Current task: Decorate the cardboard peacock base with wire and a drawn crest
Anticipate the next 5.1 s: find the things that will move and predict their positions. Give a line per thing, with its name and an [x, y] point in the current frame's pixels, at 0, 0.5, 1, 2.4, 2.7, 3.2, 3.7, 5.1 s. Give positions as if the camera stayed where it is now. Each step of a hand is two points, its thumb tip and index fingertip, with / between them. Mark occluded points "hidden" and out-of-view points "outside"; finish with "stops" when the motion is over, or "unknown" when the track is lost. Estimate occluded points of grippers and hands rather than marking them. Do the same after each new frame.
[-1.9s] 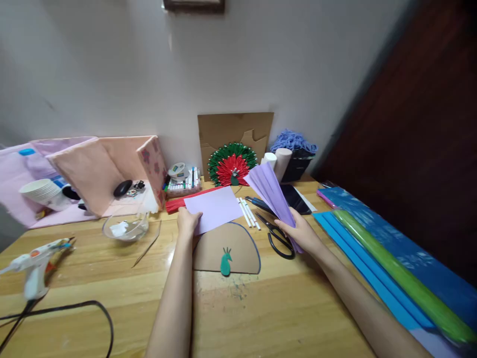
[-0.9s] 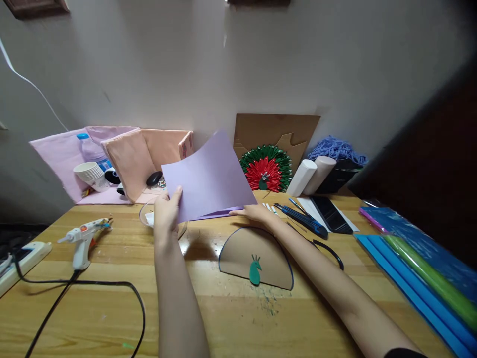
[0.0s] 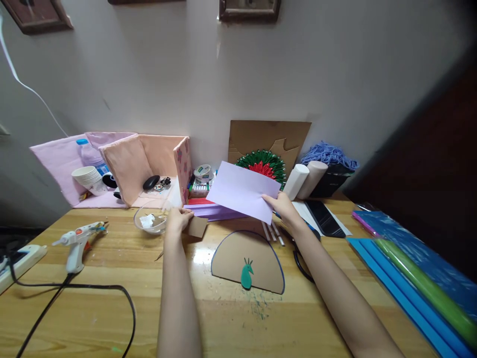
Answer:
lavender paper sheet: [244, 191] [222, 195] [215, 193] [251, 179] [260, 184] [265, 186] stops
black scissors: [300, 261] [300, 261] [300, 261] [314, 243] [307, 251] [312, 251] [306, 253] [308, 255]
left hand: [196, 214]/[192, 214] [224, 197]/[223, 198] [215, 199]/[212, 195] [240, 189]/[236, 190] [248, 193]/[245, 194] [253, 195]/[249, 195] stops
right hand: [262, 196]/[261, 192] [236, 205]/[236, 200] [244, 211]/[245, 204] [318, 236]/[293, 247] [307, 244]/[287, 255] [308, 242]/[289, 253] [296, 244]/[289, 256] [307, 248]/[287, 259]

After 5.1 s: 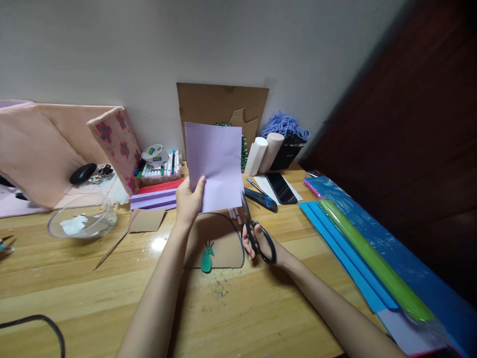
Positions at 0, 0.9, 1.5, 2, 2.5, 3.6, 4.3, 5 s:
lavender paper sheet: [215, 165] [216, 195] [216, 196] [227, 180] [262, 211] [258, 202] stops
black scissors: [255, 235] [253, 250] [254, 250] [273, 219] hidden [248, 239] [253, 239] [253, 235]
small lavender paper piece: hidden [221, 241] [219, 243] [217, 245] [217, 245] [223, 198] [237, 212] [222, 201]
left hand: [204, 177]/[203, 179] [200, 198]/[197, 203] [202, 201]/[200, 204] [217, 190]/[217, 186] [253, 225]/[249, 206] [229, 195]/[219, 195] [239, 205]/[229, 206] [224, 201]/[224, 203]
right hand: [258, 225]/[244, 237] [258, 254]/[254, 261] [257, 258]/[258, 261] [297, 211]/[267, 224] unknown

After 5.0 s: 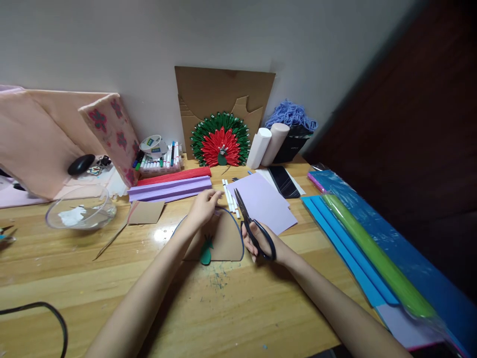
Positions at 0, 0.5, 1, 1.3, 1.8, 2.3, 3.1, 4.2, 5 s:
black scissors: [253, 231] [258, 226] [259, 214] stops
small lavender paper piece: [221, 194] [234, 204] [232, 201] [246, 213] [249, 215] [244, 216] [214, 213] stops
left hand: [224, 194]/[224, 196] [237, 202]/[237, 202] [236, 201]/[232, 196] [249, 211]/[242, 204] [254, 213]/[235, 207] [251, 214]/[235, 207] [213, 183]/[202, 183] [218, 188]/[207, 186] [193, 194]/[190, 197]
right hand: [252, 222]/[242, 233] [266, 210]/[246, 230] [260, 212]/[261, 207] [250, 214]/[249, 212] [253, 212]/[251, 215] [251, 217]/[246, 218] [248, 214]/[244, 220] [243, 222]/[242, 226] [237, 228]/[238, 229]

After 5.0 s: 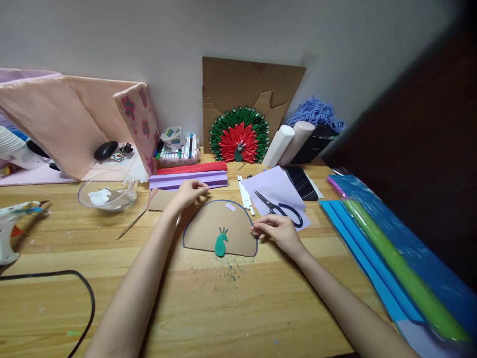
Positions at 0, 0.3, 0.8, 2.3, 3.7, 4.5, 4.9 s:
left hand: [210, 186]/[207, 189] [202, 177]/[206, 187] [203, 179]/[207, 190] stops
right hand: [254, 224]/[253, 224] [253, 224]/[251, 223] [254, 225]/[256, 229] [257, 222]/[258, 229] [254, 225]/[261, 229] [250, 232]/[251, 235] [253, 229]/[259, 237]

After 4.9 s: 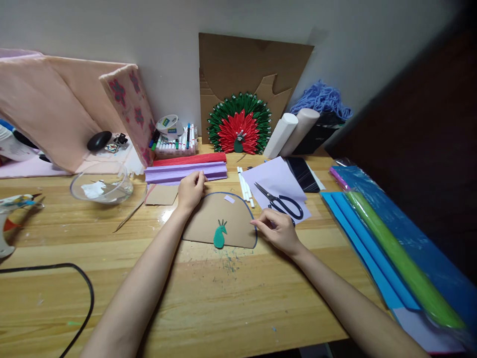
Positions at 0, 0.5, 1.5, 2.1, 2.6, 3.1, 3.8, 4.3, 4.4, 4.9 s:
right hand: [252, 221]/[258, 229] [252, 220]/[258, 228] [245, 227]/[243, 227] [245, 227]/[242, 229] [237, 227]/[237, 229] [229, 223]/[229, 225] stops

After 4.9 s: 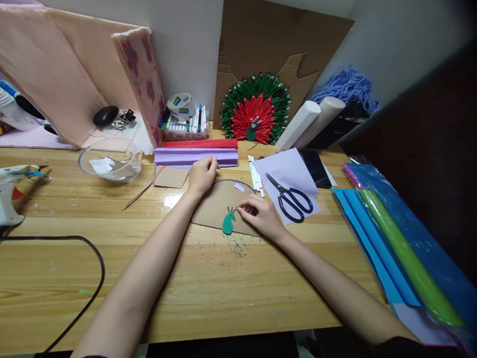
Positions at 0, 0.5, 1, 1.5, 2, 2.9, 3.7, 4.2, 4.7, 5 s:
left hand: [216, 157]/[218, 169] [216, 157]/[219, 169] [216, 157]/[219, 169] [217, 158]/[218, 170] [217, 158]/[218, 169] [217, 158]/[219, 169] [217, 158]/[219, 170] [233, 178]/[230, 183] [244, 189]/[244, 187] [246, 187]/[243, 187]
right hand: [240, 208]/[238, 210] [240, 209]/[237, 210] [241, 209]/[241, 212] [240, 211]/[240, 212] [239, 209]/[239, 212] [240, 209]/[237, 212] [240, 210]/[237, 212] [245, 203]/[244, 205] [256, 192]/[254, 194] [254, 193]/[251, 190]

